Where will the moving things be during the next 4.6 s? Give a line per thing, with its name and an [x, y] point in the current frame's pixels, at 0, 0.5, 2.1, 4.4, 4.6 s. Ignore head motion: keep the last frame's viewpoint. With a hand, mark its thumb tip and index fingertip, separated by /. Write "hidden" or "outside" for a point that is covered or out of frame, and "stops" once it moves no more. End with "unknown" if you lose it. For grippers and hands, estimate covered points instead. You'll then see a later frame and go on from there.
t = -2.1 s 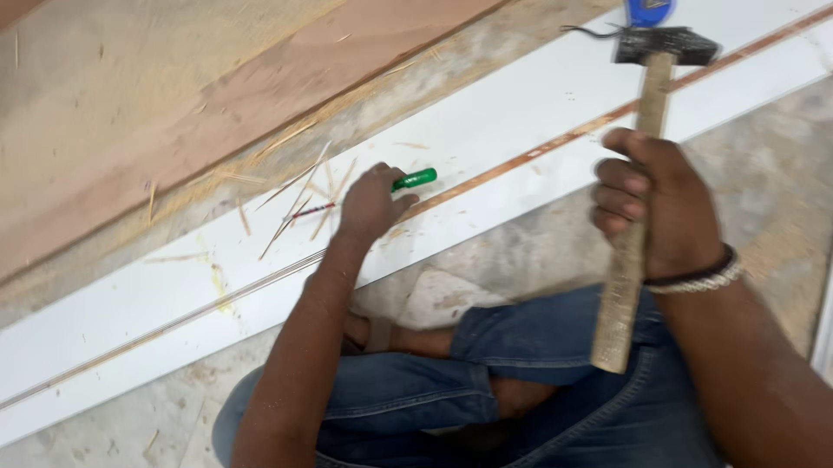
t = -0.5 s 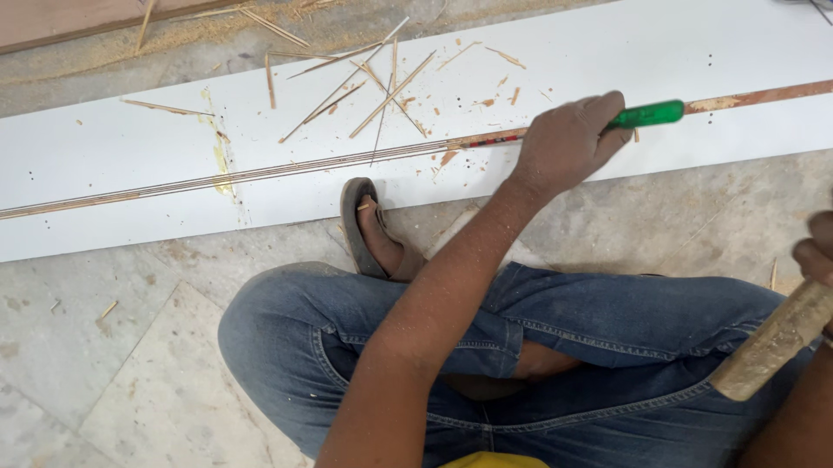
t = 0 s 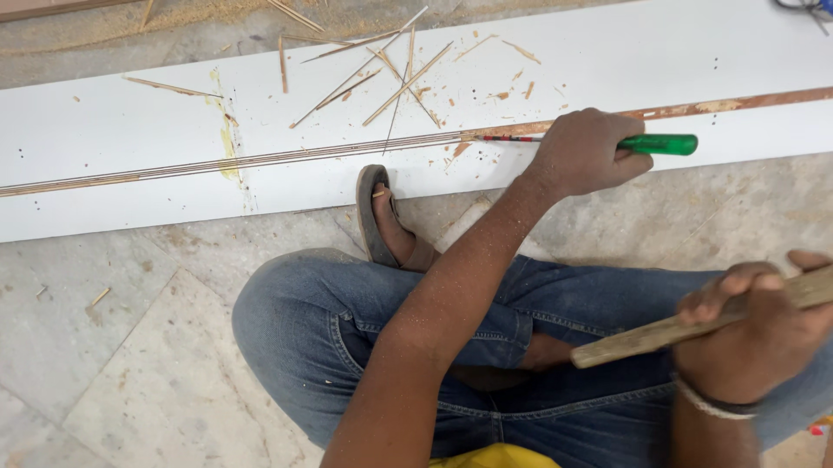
green-handled chisel: [586, 140] [576, 151] [582, 148] [585, 122] [577, 127]
hammer with light wooden handle: [768, 302] [738, 273] [767, 320] [761, 267] [744, 209]
left hand: [646, 163]/[623, 161] [634, 175]/[613, 169] [648, 159]/[625, 155] [637, 109]/[613, 112] [628, 125]/[610, 117]
right hand: [748, 271]/[763, 256] [736, 262]/[722, 253] [759, 260]/[747, 241] [795, 205]/[784, 209] [743, 203]/[722, 190]

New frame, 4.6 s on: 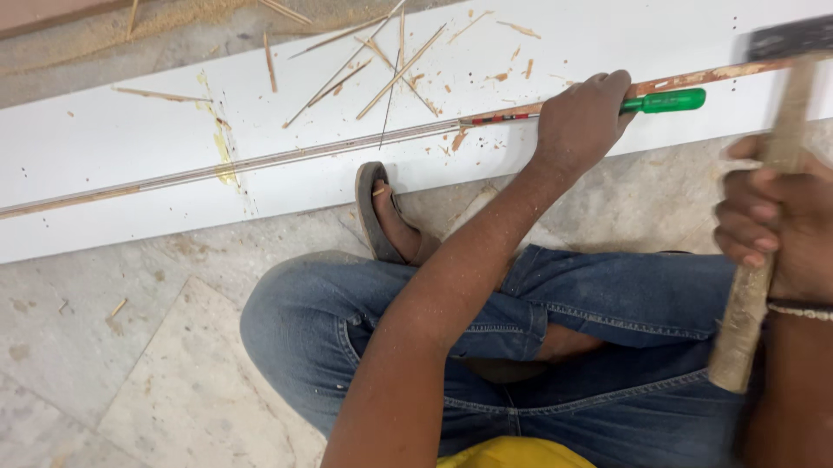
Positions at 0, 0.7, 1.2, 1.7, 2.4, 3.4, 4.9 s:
green-handled chisel: [583, 110] [579, 105] [572, 105] [561, 102] [555, 104] [536, 131] [528, 179]
hammer with light wooden handle: [772, 189] [758, 199] [775, 209] [748, 206] [713, 213] [751, 243] [670, 128]
left hand: [639, 104]/[619, 97] [628, 103]/[612, 89] [621, 96]/[599, 94] [616, 96]/[595, 92] [610, 101]/[587, 94] [625, 129]/[589, 141] [570, 174]/[572, 144]
right hand: [771, 183]/[746, 170] [752, 172]/[728, 163] [817, 156]/[797, 163] [744, 180]/[720, 172] [696, 195]/[678, 188] [720, 238]/[714, 222] [562, 186]/[569, 216]

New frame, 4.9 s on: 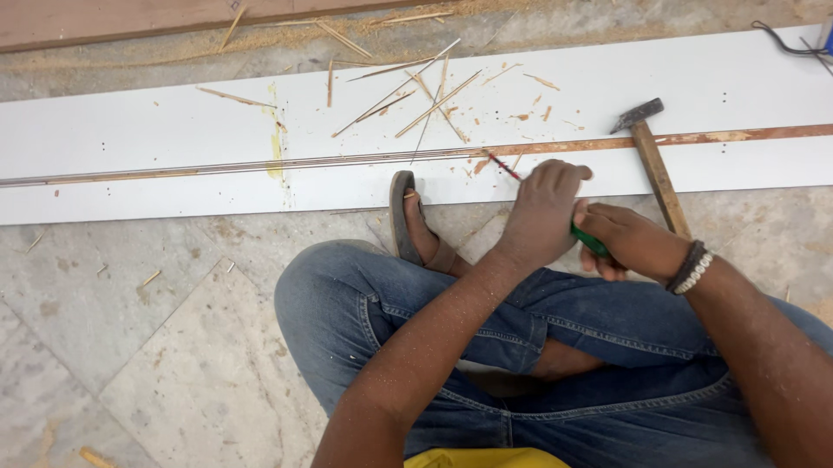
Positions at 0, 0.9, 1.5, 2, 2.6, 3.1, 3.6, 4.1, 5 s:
green-handled chisel: [547, 203] [526, 202] [542, 189] [542, 176] [542, 184] [540, 162] [612, 93] [608, 100] [626, 149]
bunch of thin wood splinters: [414, 91] [414, 91] [414, 91] [418, 33] [406, 38] stops
left hand: [584, 200]/[586, 175] [466, 157]/[466, 134] [467, 145]/[465, 137] [481, 105]/[456, 40] [476, 107]/[448, 47] [455, 102]/[453, 89] [479, 132]/[480, 134] [468, 122]/[467, 114] [505, 104]/[484, 80]
right hand: [576, 210]/[581, 241] [546, 248]/[548, 232] [574, 226]/[564, 198] [572, 210]/[557, 183] [574, 224]/[563, 191] [575, 210]/[563, 194] [620, 163]/[616, 149] [615, 169]/[611, 150] [683, 164]/[678, 150]

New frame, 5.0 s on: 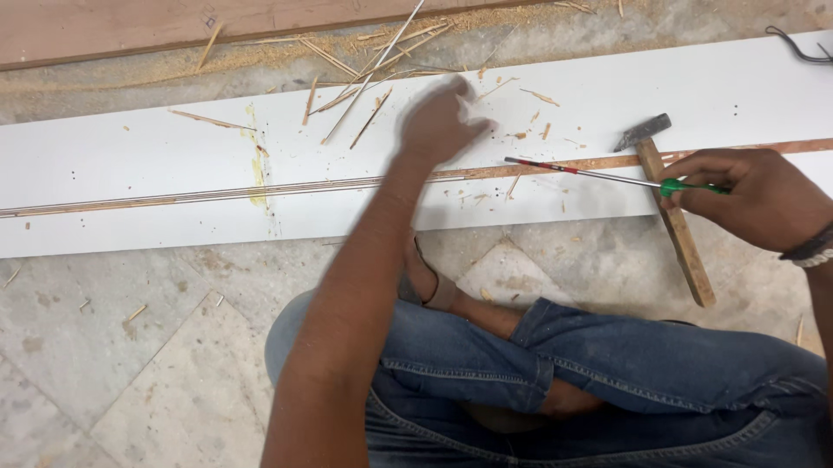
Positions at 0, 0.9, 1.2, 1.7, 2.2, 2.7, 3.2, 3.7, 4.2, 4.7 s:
green-handled chisel: [618, 178] [603, 158] [555, 153] [598, 173] [592, 165] [614, 162] [601, 157] stops
hammer with light wooden handle: [672, 211] [672, 211] [672, 211] [678, 221] [820, 202] [826, 243] [789, 259] [790, 255] [795, 295] [822, 266]
bunch of thin wood splinters: [377, 69] [394, 56] [376, 60] stops
left hand: [488, 127]/[466, 100] [462, 113]/[432, 66] [639, 170]/[621, 145] [664, 169]/[640, 165] [645, 168]/[628, 163] [673, 174]/[648, 162] [667, 160]/[641, 150] [661, 165]/[639, 155] [657, 170]/[637, 160] [653, 165]/[635, 151]
right hand: [678, 197]/[673, 181] [643, 153]/[646, 158] [702, 86]/[663, 104] [654, 222]/[682, 213] [787, 215]/[758, 217] outside/[804, 304] [832, 292]/[820, 317] [826, 276]/[810, 292] [810, 281]/[792, 281] [821, 273]/[793, 270]

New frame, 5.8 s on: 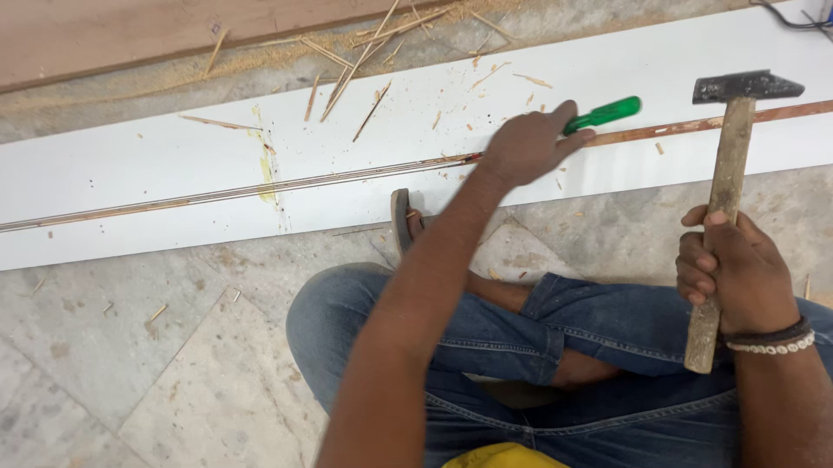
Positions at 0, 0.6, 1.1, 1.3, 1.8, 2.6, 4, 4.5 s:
green-handled chisel: [544, 135] [524, 149] [552, 154] [549, 151] [545, 156] [539, 160] [527, 152] [525, 185]
hammer with light wooden handle: [724, 208] [727, 198] [745, 214] [706, 269] [724, 292] [679, 301] [691, 263] [663, 275]
left hand: [588, 135]/[566, 129] [604, 146]/[568, 156] [622, 147]/[598, 153] [619, 149]/[597, 146] [616, 162]/[588, 161] [609, 171]/[580, 165] [587, 159]/[569, 149] [571, 209]/[566, 201]
right hand: [711, 213]/[683, 223] [715, 211]/[688, 215] [725, 239]/[712, 237] [639, 295]/[642, 287] [651, 307]/[648, 300] [609, 314]/[602, 301] [667, 271]/[655, 261] [652, 269]/[636, 262]

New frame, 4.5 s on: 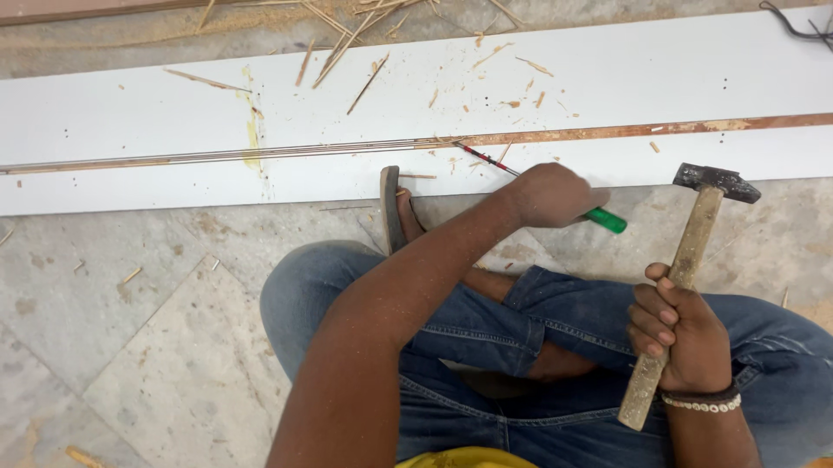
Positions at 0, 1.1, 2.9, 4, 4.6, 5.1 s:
green-handled chisel: [540, 185] [407, 124] [573, 149] [584, 126] [573, 129] [541, 130]
hammer with light wooden handle: [678, 286] [653, 252] hidden [772, 330] [721, 230] [724, 224]
left hand: [585, 212]/[581, 203] [461, 143]/[453, 121] [634, 166]/[630, 145] [637, 134]/[636, 110] [623, 131]/[622, 106] [596, 126]/[594, 107]
right hand: [667, 279]/[651, 271] [631, 236]/[614, 240] [814, 246]/[783, 237] [803, 254]/[777, 245] [704, 246]/[688, 241] [735, 234]/[711, 228]

